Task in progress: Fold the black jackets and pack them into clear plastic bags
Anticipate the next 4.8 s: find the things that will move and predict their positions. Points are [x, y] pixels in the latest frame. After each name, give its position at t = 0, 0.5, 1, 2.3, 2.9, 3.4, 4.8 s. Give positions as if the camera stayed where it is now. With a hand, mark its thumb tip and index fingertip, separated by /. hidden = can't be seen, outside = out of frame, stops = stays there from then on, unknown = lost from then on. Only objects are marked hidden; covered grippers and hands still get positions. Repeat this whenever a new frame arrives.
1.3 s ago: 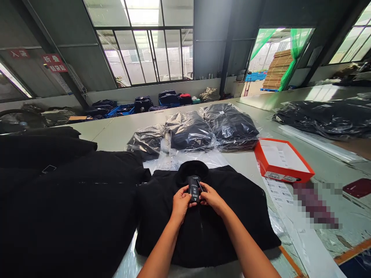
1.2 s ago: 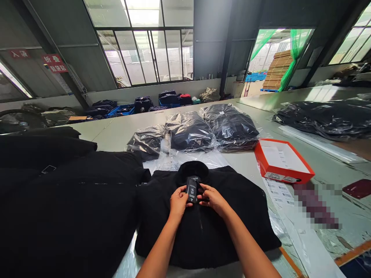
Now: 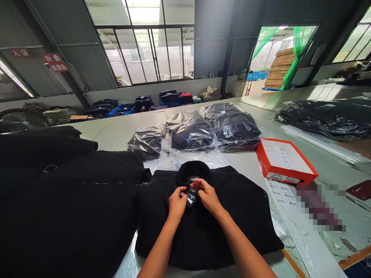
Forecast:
black jacket with hang tags: [206, 218] [205, 218] [206, 218] [206, 203] [205, 200] [205, 202] [211, 206]
left hand: [185, 196]/[187, 189] [193, 198]/[191, 192] [194, 199]/[193, 195] [184, 169]/[182, 171] [182, 169]/[180, 172] [181, 171]/[181, 171] [189, 167]/[184, 157]
right hand: [200, 192]/[192, 181] [204, 194]/[203, 189] [205, 193]/[202, 192] [218, 166]/[220, 168] [200, 167]/[198, 164] [206, 170]/[203, 164] [204, 166]/[205, 166]

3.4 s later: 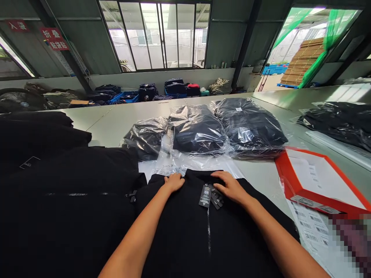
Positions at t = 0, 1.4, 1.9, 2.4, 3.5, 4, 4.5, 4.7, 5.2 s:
black jacket with hang tags: [210, 228] [219, 242] [265, 266] [211, 250] [224, 242] [231, 249] [240, 258] [241, 263] [244, 267]
left hand: [183, 180]/[182, 179] [192, 181]/[187, 166] [221, 252]/[220, 250] [192, 196]/[192, 182] [166, 222]/[155, 223] [172, 239]/[160, 234] [174, 247]/[167, 241] [174, 244]/[169, 235] [236, 233]/[223, 221]
right hand: [215, 186]/[210, 177] [213, 183]/[213, 181] [264, 165]/[266, 172] [266, 246]/[265, 244] [262, 198]/[268, 196] [271, 211]/[281, 209] [277, 207]/[277, 210] unknown

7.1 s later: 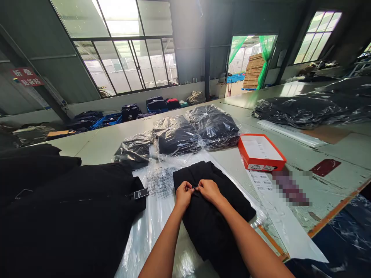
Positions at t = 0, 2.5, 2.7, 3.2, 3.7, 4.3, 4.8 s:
black jacket with hang tags: [213, 212] [204, 222] [199, 219] [187, 228] [189, 223] [187, 223] [186, 223]
left hand: [193, 190]/[191, 188] [206, 178]/[208, 175] [211, 184]/[205, 179] [190, 184]/[178, 177] [199, 188]/[204, 187] [196, 185]/[204, 184] [195, 186]/[197, 188]
right hand: [198, 188]/[198, 188] [225, 183]/[225, 182] [222, 181]/[221, 179] [193, 203]/[192, 194] [208, 184]/[207, 182] [205, 183]/[202, 183] [202, 186]/[198, 187]

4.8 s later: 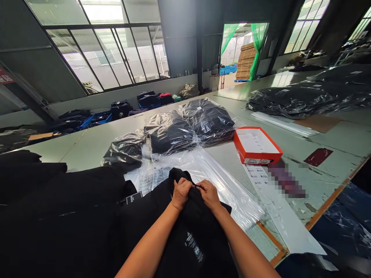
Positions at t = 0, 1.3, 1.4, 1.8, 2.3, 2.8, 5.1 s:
black jacket with hang tags: [183, 228] [184, 221] [184, 219] [183, 224] [186, 231] [184, 231] [258, 198]
left hand: [191, 187]/[193, 189] [192, 186]/[196, 182] [192, 186]/[197, 183] [195, 188]/[198, 183] [163, 204]/[154, 183] [140, 244]/[118, 250] [222, 208]/[214, 194]
right hand: [198, 186]/[194, 187] [197, 189]/[197, 190] [199, 189]/[197, 190] [199, 190]/[197, 191] [203, 178]/[202, 181] [209, 186]/[210, 182] [267, 191]/[267, 188]

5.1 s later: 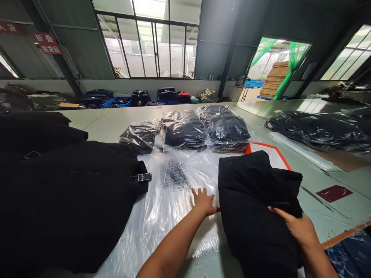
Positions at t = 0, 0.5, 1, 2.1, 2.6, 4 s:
black jacket with hang tags: [261, 212] [249, 215] [237, 217] [219, 214] [204, 213] [196, 216]
clear plastic bag: [177, 197] [177, 197] [175, 200] [167, 197] [171, 184] [181, 187]
left hand: [221, 211]/[215, 198] [205, 208]/[202, 192] [176, 211]/[168, 192] [187, 174]/[191, 179] [184, 159]/[188, 163] [188, 226]/[191, 197]

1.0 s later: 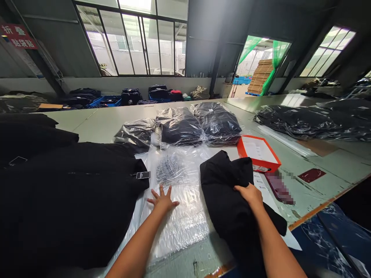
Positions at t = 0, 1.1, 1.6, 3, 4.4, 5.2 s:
black jacket with hang tags: [235, 202] [220, 200] [205, 201] [198, 205] [196, 201] [202, 196]
clear plastic bag: [177, 193] [170, 189] [172, 177] [182, 180] [188, 180] [199, 179]
left hand: [179, 204]/[170, 187] [187, 168]/[191, 172] [184, 154]/[187, 158] [191, 215]/[192, 189] [163, 197]/[161, 182] [165, 194]/[160, 177]
right hand: [237, 186]/[239, 185] [233, 195]/[234, 190] [195, 200]/[197, 187] [233, 178]/[238, 179] [240, 193]/[239, 193] [248, 196]/[247, 197]

